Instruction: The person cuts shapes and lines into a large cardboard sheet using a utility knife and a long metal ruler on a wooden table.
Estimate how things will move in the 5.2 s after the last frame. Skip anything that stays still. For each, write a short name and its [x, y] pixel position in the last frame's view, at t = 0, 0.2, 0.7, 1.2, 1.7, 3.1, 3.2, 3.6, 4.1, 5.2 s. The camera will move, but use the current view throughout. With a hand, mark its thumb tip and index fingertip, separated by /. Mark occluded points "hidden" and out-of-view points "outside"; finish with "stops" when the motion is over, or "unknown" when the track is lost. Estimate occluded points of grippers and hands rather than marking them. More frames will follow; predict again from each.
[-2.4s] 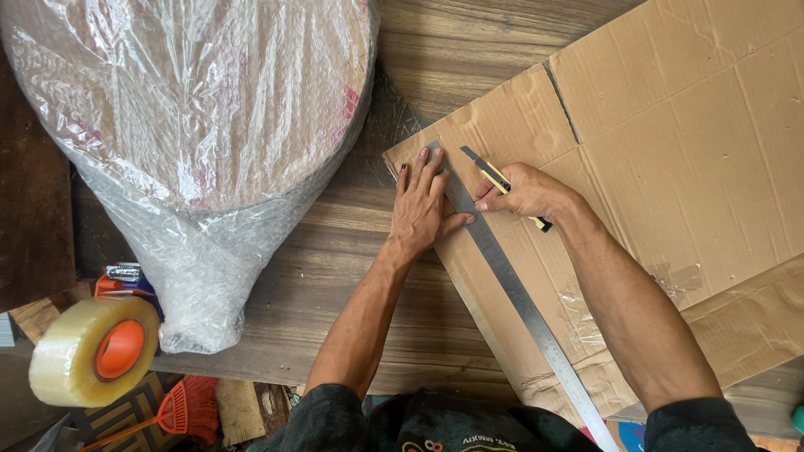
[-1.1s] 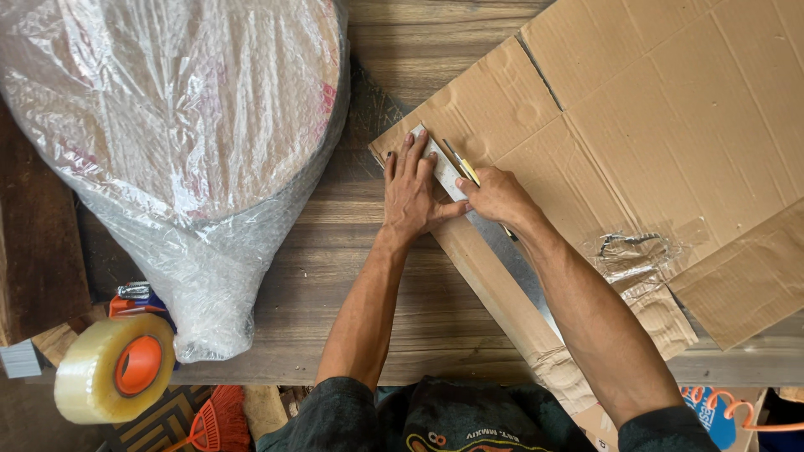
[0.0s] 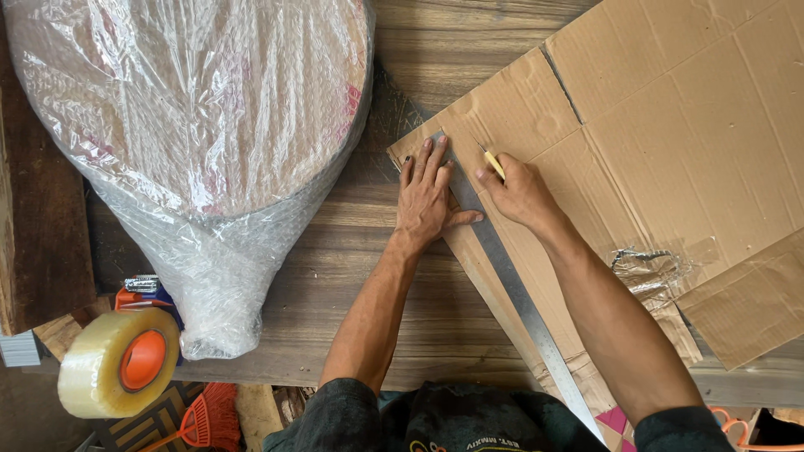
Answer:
long metal ruler: [520, 296] [518, 291] [513, 279] [511, 274] [510, 273] [517, 270] stops
yellow utility knife: [501, 173] [503, 171] [499, 170] [496, 170] [494, 170] [492, 170] [491, 169] [492, 169] [492, 169] [480, 160]
right hand: [485, 169]/[493, 175] [477, 183]/[488, 177] [475, 193]/[484, 175] [474, 191]/[480, 173] [473, 191]/[477, 171] [472, 191]/[473, 173] [472, 192]/[473, 173] [471, 192]/[473, 171] [471, 190]/[474, 170] [475, 159]/[481, 165]

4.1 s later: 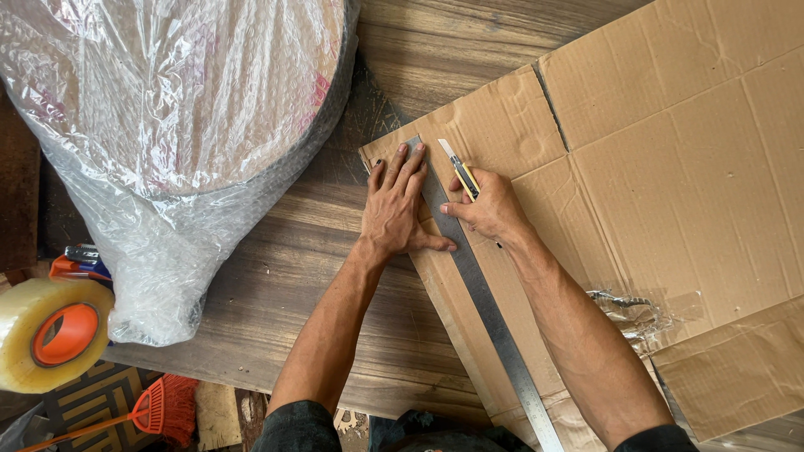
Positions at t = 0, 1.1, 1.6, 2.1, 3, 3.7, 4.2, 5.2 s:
yellow utility knife: [471, 190] [458, 179] [446, 174] [454, 180] stops
right hand: [446, 209]/[452, 189] [453, 177]/[459, 184] [440, 179]/[448, 176] stops

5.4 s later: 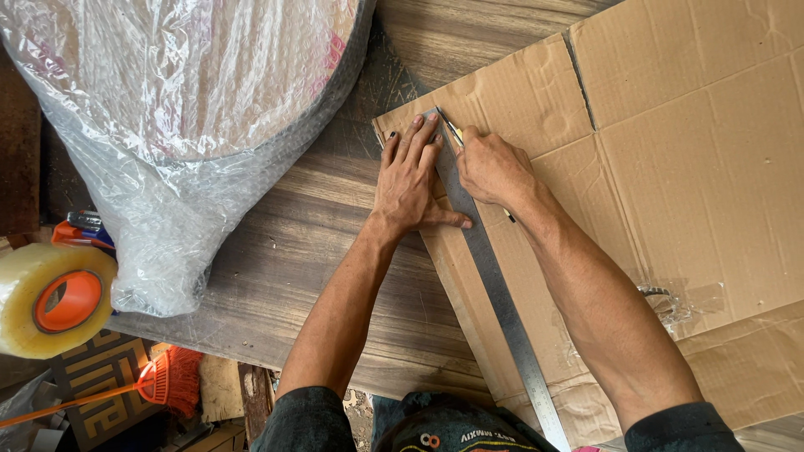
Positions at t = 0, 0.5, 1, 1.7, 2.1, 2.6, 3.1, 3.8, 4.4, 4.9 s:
long metal ruler: [494, 279] [494, 279] [497, 287] [501, 294] [504, 301] [504, 321] [505, 347] [506, 325] [536, 342] [595, 322]
yellow utility knife: [471, 156] [466, 166] [473, 184] [480, 204] [495, 216] [494, 213] [513, 206] [506, 307] [543, 305] [621, 295]
large flattened cardboard sheet: [687, 176] [687, 176] [687, 176] [687, 176] [687, 176] [687, 176] [687, 176] [687, 176] [709, 191] [722, 170]
left hand: [471, 230]/[442, 140] [471, 227]/[442, 140] [464, 223]/[444, 139] [473, 227]/[442, 138] [471, 228]/[441, 138] [473, 241]/[433, 158] [477, 260]/[423, 197] [477, 267]/[437, 235] [483, 314]/[450, 298] [481, 301]/[446, 265]
right hand: [463, 152]/[471, 150] [458, 165]/[469, 162] [470, 184]/[480, 181] [477, 203]/[486, 202] [481, 216]/[488, 219] [479, 216]/[492, 219] [501, 203]/[505, 206] [486, 315]/[507, 307] [525, 313]/[540, 312] [602, 287]/[596, 301]

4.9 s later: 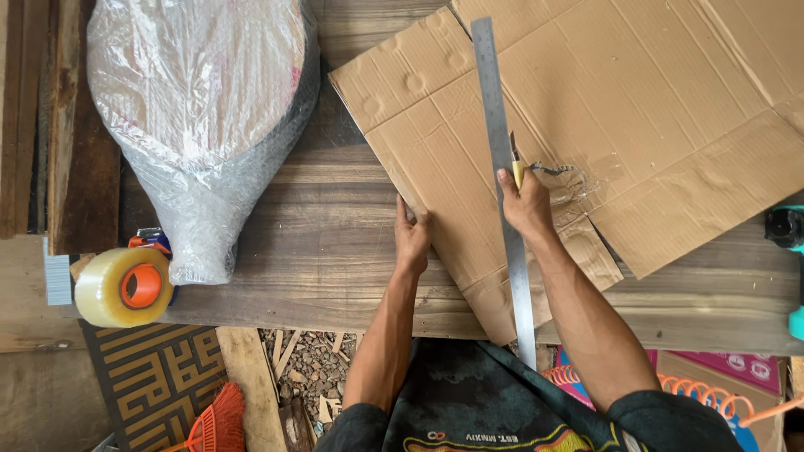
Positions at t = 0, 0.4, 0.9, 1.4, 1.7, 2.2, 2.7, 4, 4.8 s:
long metal ruler: [509, 201] [513, 196] [525, 201] [503, 186] [517, 189] [499, 178] [529, 190] [607, 179] [595, 203]
yellow utility knife: [518, 173] [520, 160] [518, 147] [502, 144] [518, 146] [503, 141] [534, 151] [633, 153] [618, 166]
large flattened cardboard sheet: [584, 85] [579, 74] [597, 61] [584, 49] [582, 56] [579, 54] [601, 40] [620, 35] [583, 59]
left hand: [422, 208]/[395, 195] [402, 170]/[412, 175] [418, 150]/[432, 167] [410, 135]/[409, 146] [404, 130]/[402, 137] [434, 207]/[432, 204] [418, 138]/[416, 136] [431, 118]/[427, 132] [428, 134]/[424, 147]
right hand: [499, 169]/[508, 187] [502, 152]/[512, 180] [499, 140]/[512, 171] [487, 136]/[497, 167] [503, 137]/[511, 168] [487, 136]/[495, 167] [518, 139]/[522, 171] [616, 138]/[632, 159] [598, 152]/[617, 170]

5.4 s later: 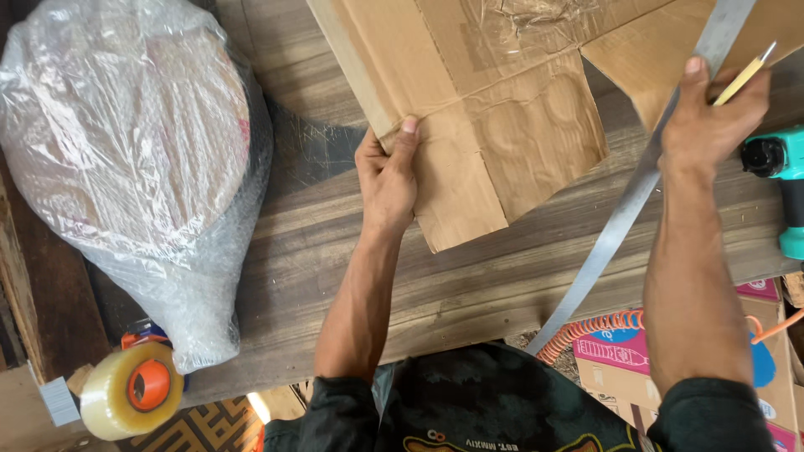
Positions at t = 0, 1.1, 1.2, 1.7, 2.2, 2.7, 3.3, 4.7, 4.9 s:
long metal ruler: [653, 161] [509, 183] [519, 177] [523, 163] [513, 193] [513, 188] [510, 206] [499, 248] [506, 245]
yellow utility knife: [736, 85] [525, 164] [537, 154] [540, 140] [514, 166] [516, 166] [504, 178] [508, 192] [516, 162]
large flattened cardboard sheet: [540, 25] [531, 31] [533, 23] [534, 29] [475, 48] [414, 72] [405, 80] [401, 73] [401, 73]
left hand: [409, 119]/[414, 122] [389, 145]/[391, 147] [398, 129]/[394, 129] [388, 161]/[385, 160] [301, 176]/[292, 179] [409, 182]/[385, 161] [425, 190]/[402, 167] [473, 197]/[451, 149] [490, 204]/[471, 154]
right hand: [690, 50]/[710, 77] [500, 161]/[516, 161] [506, 153]/[525, 150] [507, 147]/[525, 157] [494, 166]/[504, 175] [497, 169]/[508, 173] [491, 184]/[501, 160] [494, 202]/[501, 192] [505, 170]/[508, 164]

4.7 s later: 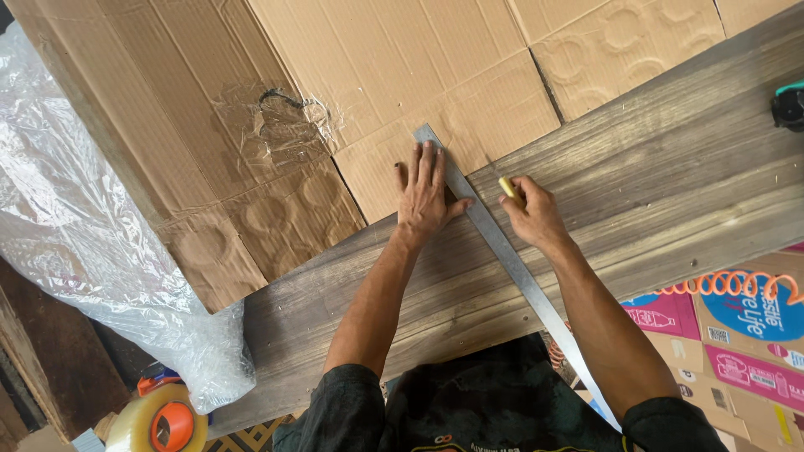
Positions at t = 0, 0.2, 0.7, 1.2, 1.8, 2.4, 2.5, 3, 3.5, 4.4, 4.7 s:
long metal ruler: [509, 257] [516, 253] [534, 237] [539, 235] [527, 239] [527, 237] [529, 237] [527, 236] [527, 233] stops
yellow utility knife: [511, 192] [516, 158] [521, 143] [523, 145] [521, 151] [524, 148] [525, 149] [522, 150] stops
left hand: [473, 204]/[443, 154] [493, 210]/[466, 157] [519, 194]/[489, 143] [519, 194]/[489, 142] [512, 191]/[485, 137] [510, 186]/[482, 134] stops
right hand: [497, 205]/[503, 193] [505, 170]/[508, 162] [513, 148]/[515, 143] [511, 149]/[514, 141] [514, 154]/[517, 146] [514, 154]/[517, 147] [514, 155]/[516, 147] [513, 155]/[517, 148] [504, 162]/[518, 146] stops

